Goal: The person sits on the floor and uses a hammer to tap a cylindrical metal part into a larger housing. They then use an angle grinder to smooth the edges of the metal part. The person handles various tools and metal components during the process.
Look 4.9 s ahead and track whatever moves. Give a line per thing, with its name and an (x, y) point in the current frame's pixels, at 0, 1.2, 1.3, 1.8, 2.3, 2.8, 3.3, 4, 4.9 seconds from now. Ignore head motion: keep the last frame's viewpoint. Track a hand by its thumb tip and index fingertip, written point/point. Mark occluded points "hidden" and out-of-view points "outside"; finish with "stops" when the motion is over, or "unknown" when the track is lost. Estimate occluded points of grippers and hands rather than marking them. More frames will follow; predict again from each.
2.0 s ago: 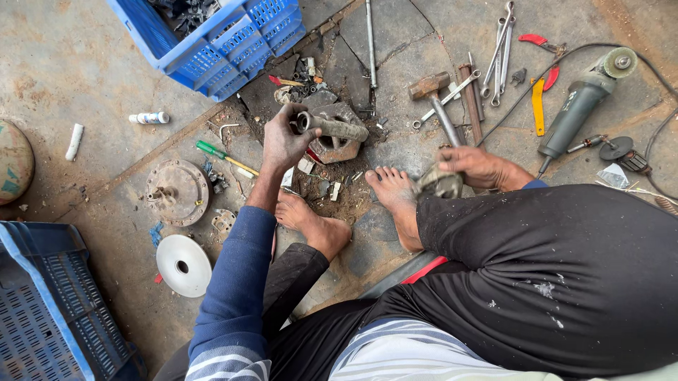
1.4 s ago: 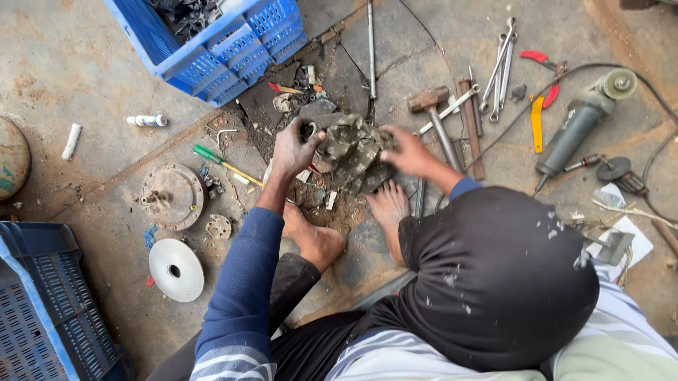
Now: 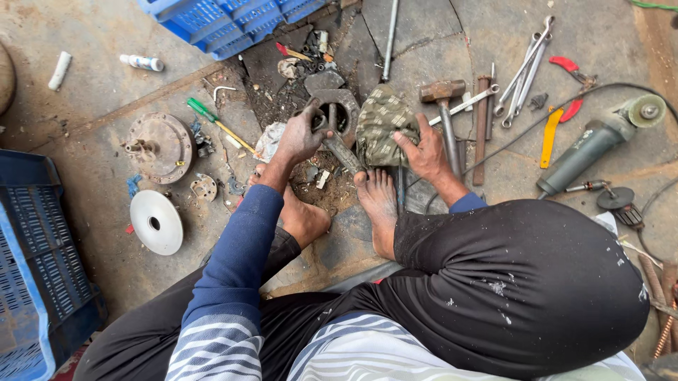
cylindrical metal pipe part with side rod: (339, 148) (333, 142) (332, 139) (335, 141) (337, 142) (335, 138) (333, 139) (327, 140) (318, 145)
camouflage cloth: (386, 128) (346, 165) (342, 167) (346, 173) (343, 171) (333, 172) (323, 169) stops
left hand: (333, 133)/(318, 105) (334, 144)/(320, 107) (327, 132)/(319, 104) (332, 131)/(320, 105) (333, 132)/(323, 106) (336, 129)/(325, 101) (334, 130)/(323, 103) (326, 136)/(318, 109) (314, 139)/(309, 119)
right hand: (396, 132)/(403, 116) (360, 166)/(364, 162) (353, 177)/(357, 168) (360, 165)/(369, 164) (368, 167)/(368, 157) (374, 165)/(360, 162) (365, 167)/(346, 165) (401, 179)/(415, 165) (403, 178)/(420, 164)

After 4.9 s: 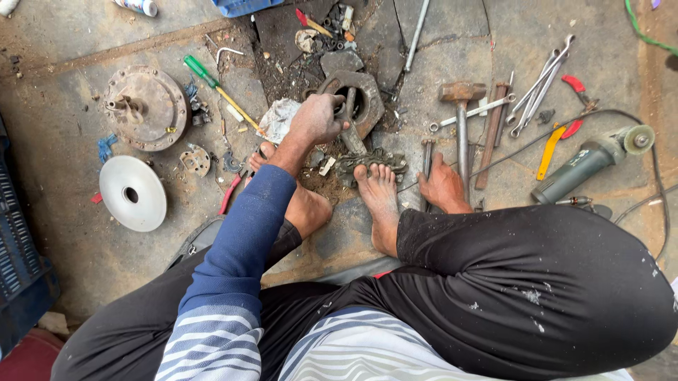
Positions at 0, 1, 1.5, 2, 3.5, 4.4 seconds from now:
left hand: (348, 127)/(342, 103) (339, 129)/(340, 100) (350, 133)/(348, 100) (356, 136)/(352, 101) (361, 142)/(348, 97) (324, 132)/(320, 101)
right hand: (420, 175)/(437, 162) (419, 172)/(436, 158) (418, 172)/(437, 157) (393, 154)/(409, 136) (372, 133)/(393, 101) (387, 144)/(395, 140)

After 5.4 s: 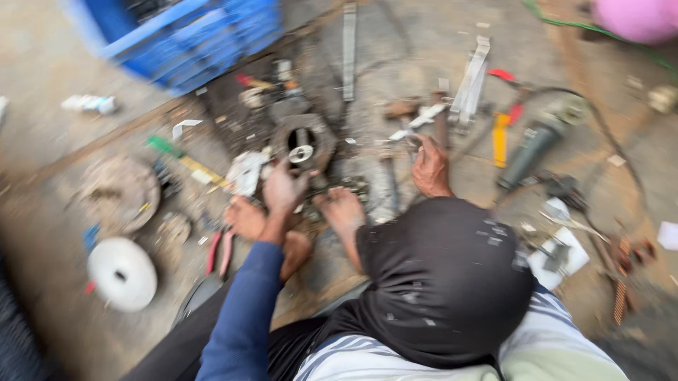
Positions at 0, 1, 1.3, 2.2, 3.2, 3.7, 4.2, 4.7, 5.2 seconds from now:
green angle grinder: (538, 143) (546, 113) (439, 129) (408, 145) (366, 164) (360, 165) stops
left hand: (317, 171)/(298, 160) (390, 192)/(379, 166) (420, 204)/(406, 160) (417, 208)/(409, 179) (321, 165)/(303, 137) (322, 162)/(302, 135) (301, 156)/(300, 124) (301, 156)/(306, 133) (302, 157)/(306, 132)
right hand: (421, 148)/(418, 133) (507, 140)/(520, 124) (406, 153)/(424, 130) (436, 125)/(392, 132) (350, 173)/(359, 166) (342, 173)/(355, 158) (341, 173)/(358, 157) stops

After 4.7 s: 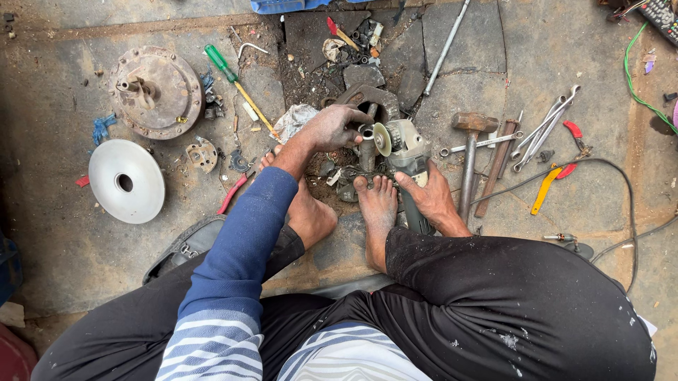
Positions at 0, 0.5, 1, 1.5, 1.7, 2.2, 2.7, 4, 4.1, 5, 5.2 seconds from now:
cylindrical metal pipe part with side rod: (368, 148) (367, 149) (368, 148) (369, 149) (370, 148) (369, 147) (369, 143) (366, 122) (375, 123) (370, 128) (369, 126)
green angle grinder: (411, 173) (411, 172) (413, 171) (413, 172) (416, 171) (429, 171) (434, 171) (453, 170) (457, 170) (462, 164) (459, 163)
left hand: (358, 143)/(371, 121) (358, 144)/(370, 120) (361, 145)/(372, 121) (361, 146)/(372, 122) (362, 144)/(373, 120) (364, 158)/(369, 123) (379, 163)/(355, 133) (381, 150)/(363, 142) (386, 150)/(368, 141) (391, 151)/(360, 149) (392, 152)/(361, 148)
right hand: (397, 176)/(412, 163) (397, 176)/(414, 165) (397, 176)/(414, 165) (398, 176)/(415, 165) (400, 177)/(417, 163) (413, 175)/(429, 165) (421, 175)/(432, 168) (442, 172)/(449, 168) (445, 170)/(451, 165) (450, 166)/(457, 157) (447, 164)/(455, 156)

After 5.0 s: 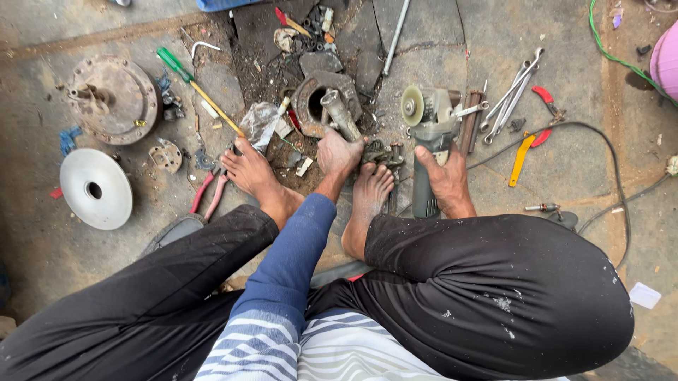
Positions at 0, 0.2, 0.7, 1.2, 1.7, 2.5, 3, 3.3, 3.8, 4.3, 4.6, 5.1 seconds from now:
cylindrical metal pipe part with side rod: (341, 116) (340, 115) (347, 120) (347, 119) (354, 129) (363, 125) (365, 122) (366, 122) stops
green angle grinder: (432, 145) (430, 144) (418, 145) (432, 142) (420, 134) (408, 127) (408, 123) (408, 122) stops
left hand: (366, 138)/(337, 138) (367, 139)/(337, 137) (371, 140)/(340, 134) (370, 145)/(342, 137) (374, 149)/(363, 148) (380, 147)/(369, 144) (382, 146)/(372, 145) (384, 145)/(374, 144) (386, 143)/(375, 142) stops
right hand: (418, 148)/(429, 138) (416, 146)/(429, 137) (402, 153)/(423, 122) (416, 151)/(439, 131) (399, 144)/(423, 117) (384, 131)/(424, 106) (388, 129)/(420, 109) (386, 128)/(420, 107) (391, 126)/(422, 112) (391, 127)/(414, 117) (390, 126)/(421, 113) (393, 128)/(434, 107)

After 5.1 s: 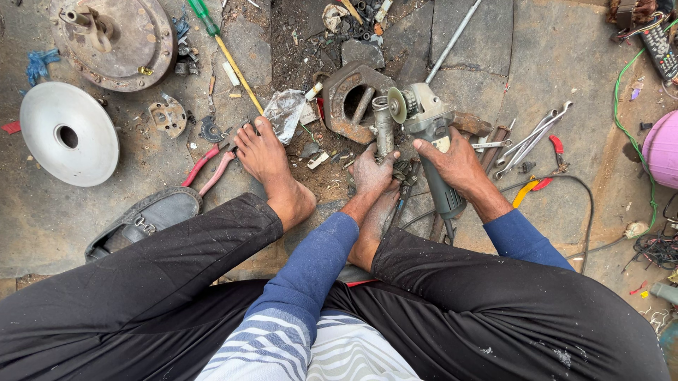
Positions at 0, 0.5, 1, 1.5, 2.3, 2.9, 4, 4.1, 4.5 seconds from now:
right hand: (418, 145)/(453, 132) (418, 145)/(437, 140) (419, 146)/(444, 139) (417, 145)/(439, 140) (419, 146)/(454, 129) (417, 145)/(455, 129) (418, 146)/(453, 131) (419, 147)/(446, 135) (420, 146)/(448, 135)

